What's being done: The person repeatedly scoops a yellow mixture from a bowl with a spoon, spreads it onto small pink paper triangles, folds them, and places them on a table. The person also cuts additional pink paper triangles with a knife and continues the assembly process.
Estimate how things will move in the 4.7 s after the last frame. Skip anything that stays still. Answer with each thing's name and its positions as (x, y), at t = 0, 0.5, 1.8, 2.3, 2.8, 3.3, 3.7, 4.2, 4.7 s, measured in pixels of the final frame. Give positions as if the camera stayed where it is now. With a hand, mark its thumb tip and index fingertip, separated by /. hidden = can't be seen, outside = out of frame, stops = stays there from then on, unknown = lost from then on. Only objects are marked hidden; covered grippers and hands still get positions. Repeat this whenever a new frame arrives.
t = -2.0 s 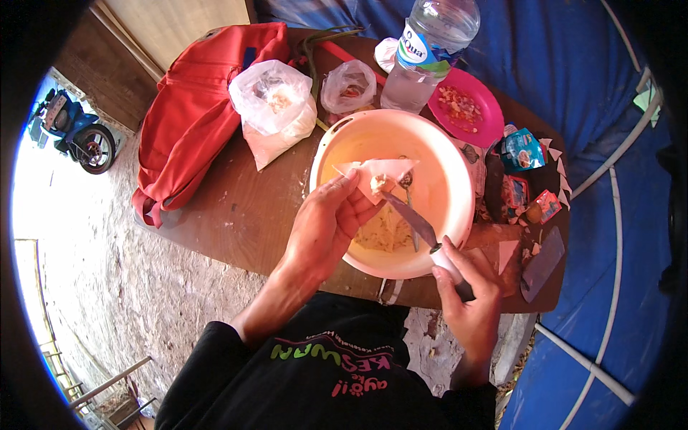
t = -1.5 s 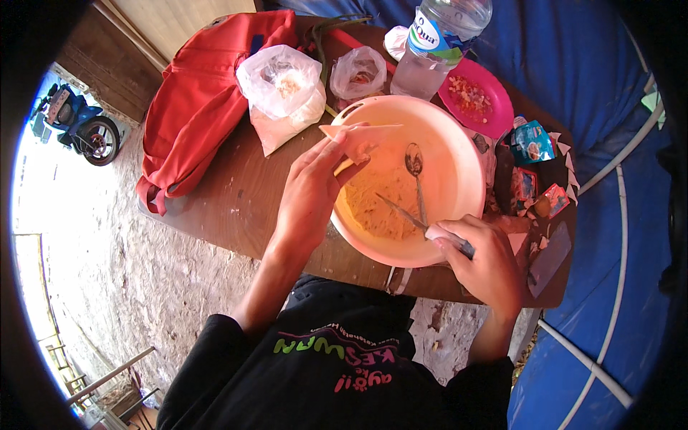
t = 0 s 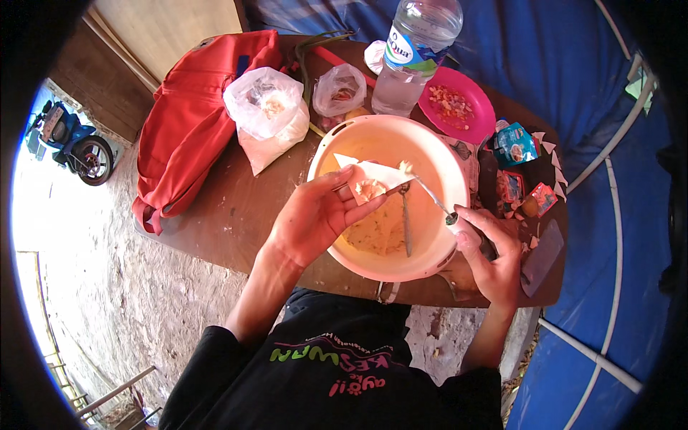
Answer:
knife with a white and grey handle: (448, 216) (443, 213) (400, 246) (397, 256) (396, 248) (409, 242) (450, 202) (439, 200) (435, 206)
pink triangular wrapper: (371, 178) (368, 186) (323, 164) (316, 165) (308, 167) (310, 166) (371, 205) (373, 229) (342, 177)
left hand: (337, 169)/(362, 164) (343, 168)/(374, 166) (303, 167)/(321, 161) (304, 169)/(313, 161) (300, 179)/(304, 155) (300, 174)/(311, 158) (351, 188)/(368, 187) (351, 205)/(375, 200) (320, 171)/(347, 159)
right hand: (460, 234)/(459, 209) (452, 231)/(451, 209) (410, 246)/(412, 243) (407, 255)/(412, 257) (402, 249)/(398, 252) (420, 245)/(416, 248) (461, 221)/(463, 197) (448, 215)/(450, 200) (449, 218)/(444, 201)

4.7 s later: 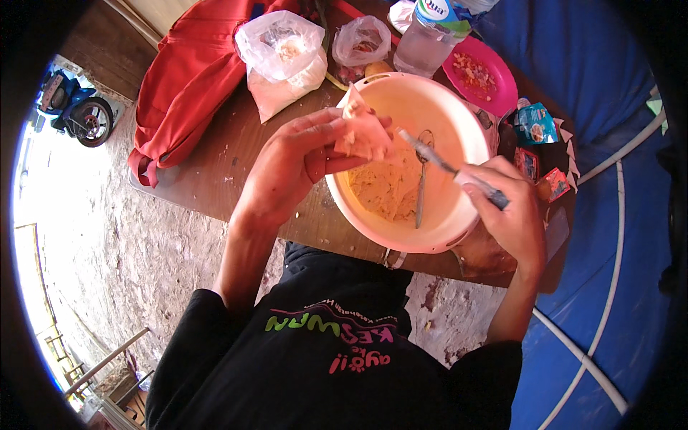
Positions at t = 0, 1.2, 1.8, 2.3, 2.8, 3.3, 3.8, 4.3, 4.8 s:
knife with a white and grey handle: (457, 174) (480, 177) (472, 170) (470, 174) (471, 170) (485, 176) (512, 199) (492, 224) (505, 217)
pink triangular wrapper: (362, 130) (381, 147) (388, 170) (387, 156) (394, 167) (394, 170) (373, 144) (408, 158) (441, 188)
left hand: (340, 120)/(369, 113) (351, 136)/(369, 115) (363, 159)/(386, 129) (365, 150)/(378, 132) (365, 158)/(388, 140) (362, 162)/(382, 138) (347, 137)/(364, 123) (385, 150)/(402, 139) (421, 171)/(440, 170)
right hand: (470, 188)/(466, 170) (494, 197)/(493, 173) (479, 183)/(482, 171) (489, 192)/(481, 171) (485, 187)/(481, 171) (493, 189)/(495, 179) (521, 216)/(516, 198) (483, 233)/(490, 226) (478, 229)/(501, 205)

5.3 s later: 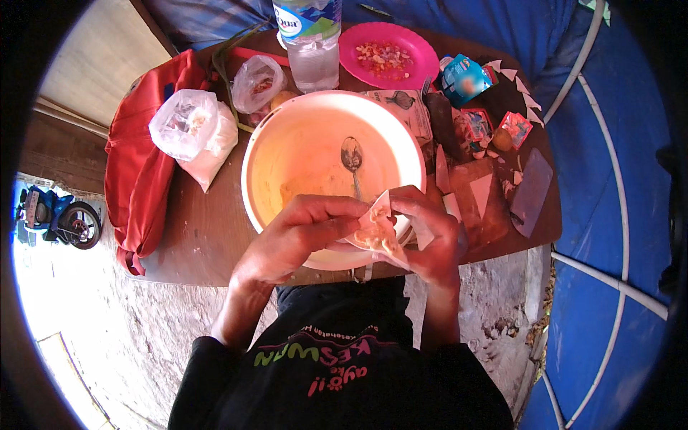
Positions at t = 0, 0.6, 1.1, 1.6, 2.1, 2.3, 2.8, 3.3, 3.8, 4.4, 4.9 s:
pink triangular wrapper: (378, 231) (379, 225) (376, 231) (380, 224) (382, 225) (385, 222) (377, 223) (372, 220) (364, 210) (529, 100) (516, 91)
left hand: (356, 226)/(378, 217) (364, 244)/(383, 220) (370, 247)/(381, 233) (367, 240)/(373, 223) (362, 243)/(363, 217) (362, 238)/(366, 212) (364, 234)/(367, 216) (358, 229)/(360, 214) (356, 216)/(356, 202) (272, 180)/(279, 199) (274, 180)/(278, 199)
right hand: (372, 254)/(380, 203) (377, 246)/(383, 211) (378, 241)/(379, 218) (380, 237)/(386, 216) (381, 241)/(385, 220) (382, 237)/(388, 217) (374, 239)/(382, 216) (381, 229)/(385, 215) (410, 222)/(411, 210) (532, 102)/(532, 103) (518, 90)/(520, 92)

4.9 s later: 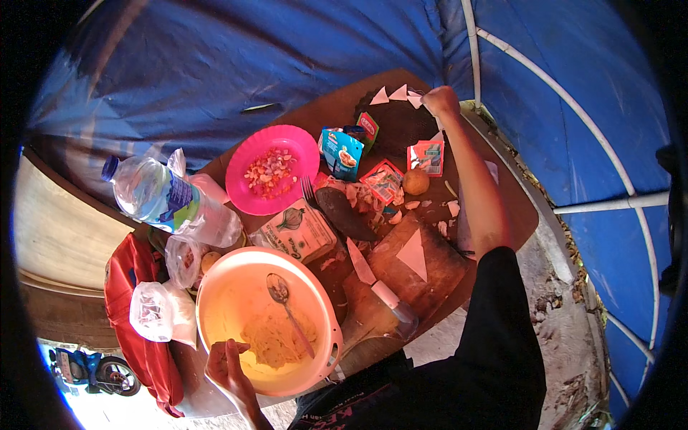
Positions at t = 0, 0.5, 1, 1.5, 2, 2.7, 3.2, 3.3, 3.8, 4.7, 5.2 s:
knife with a white and grey handle: (376, 285) (376, 285) (376, 285) (376, 285) (381, 279) (278, 322) (276, 332) (276, 339) (290, 352) (287, 328) (300, 330)
pink triangular wrapper: (413, 254) (413, 254) (409, 248) (249, 373) (199, 355) (194, 351) (203, 344) (204, 343) (201, 346) (208, 359) (206, 355)
left hand: (227, 339)/(239, 348) (229, 341)/(237, 340) (240, 339)/(249, 352) (273, 372)/(261, 343) (194, 354)/(196, 344) (192, 345)/(194, 330) (203, 339)/(203, 319) (203, 338)/(203, 318) (198, 341)/(199, 322) (214, 353)/(227, 332) (210, 352)/(223, 331)
right hand: (423, 98)/(427, 98) (417, 93)/(419, 87) (408, 259)/(429, 246) (285, 361)/(283, 350) (379, 295)/(392, 282) (287, 333)/(280, 316) (279, 340)/(277, 332) (282, 346)/(278, 338) (291, 355)/(287, 347) (304, 342)/(278, 330) (313, 341)/(284, 336)

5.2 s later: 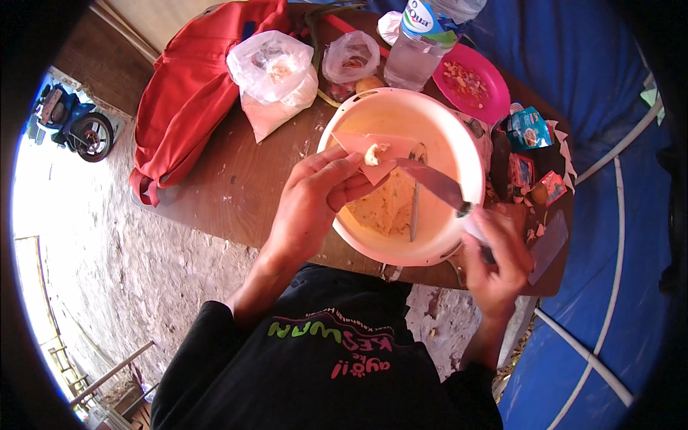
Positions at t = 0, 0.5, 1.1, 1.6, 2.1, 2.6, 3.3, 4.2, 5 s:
knife with a white and grey handle: (464, 210) (442, 197) (441, 215) (429, 220) (399, 226) (423, 229) (447, 195) (450, 205) (455, 199)
pink triangular wrapper: (375, 153) (381, 166) (378, 168) (336, 122) (326, 121) (320, 120) (369, 150) (345, 127) (345, 130)
left hand: (350, 153)/(377, 147) (357, 168)/(381, 162) (345, 171)/(375, 164) (318, 132)/(339, 118) (308, 137)/(320, 117) (299, 135)/(321, 119) (345, 144)/(372, 142) (327, 129)/(344, 110) (327, 129)/(348, 112)
right hand: (470, 228)/(476, 204) (451, 219)/(450, 197) (447, 237)/(448, 215) (444, 232)/(444, 212) (411, 231)/(406, 223) (441, 233)/(427, 226) (458, 215)/(454, 189) (467, 215)/(462, 206) (471, 208)/(469, 195)

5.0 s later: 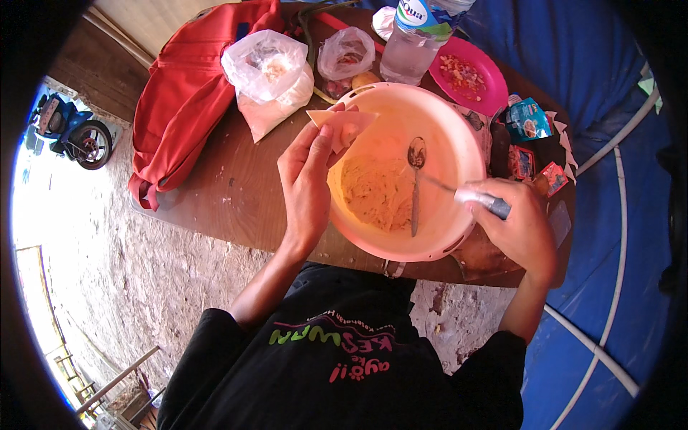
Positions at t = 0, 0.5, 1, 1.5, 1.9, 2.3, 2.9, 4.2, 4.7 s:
knife with a white and grey handle: (456, 192) (440, 183) (444, 165) (448, 171) (457, 175) (452, 185) (399, 216) (463, 171) (442, 203)
pink triangular wrapper: (342, 126) (335, 126) (355, 140) (361, 153) (362, 156) (330, 133) (331, 134) (379, 185) (346, 145)
left hand: (323, 126)/(344, 108) (313, 124)/(335, 108) (324, 132)/(357, 120) (335, 146)/(368, 131) (330, 141)/(368, 135) (301, 130)/(332, 117) (310, 135)/(333, 116) (361, 174)/(389, 165) (329, 140)/(349, 127)
right hand: (473, 201)/(470, 188) (458, 193)/(452, 184) (452, 188)/(457, 164) (455, 188)/(459, 170) (461, 193)/(466, 172) (466, 201)/(463, 176) (409, 220)/(402, 213) (481, 190)/(474, 172) (459, 207)/(451, 197)

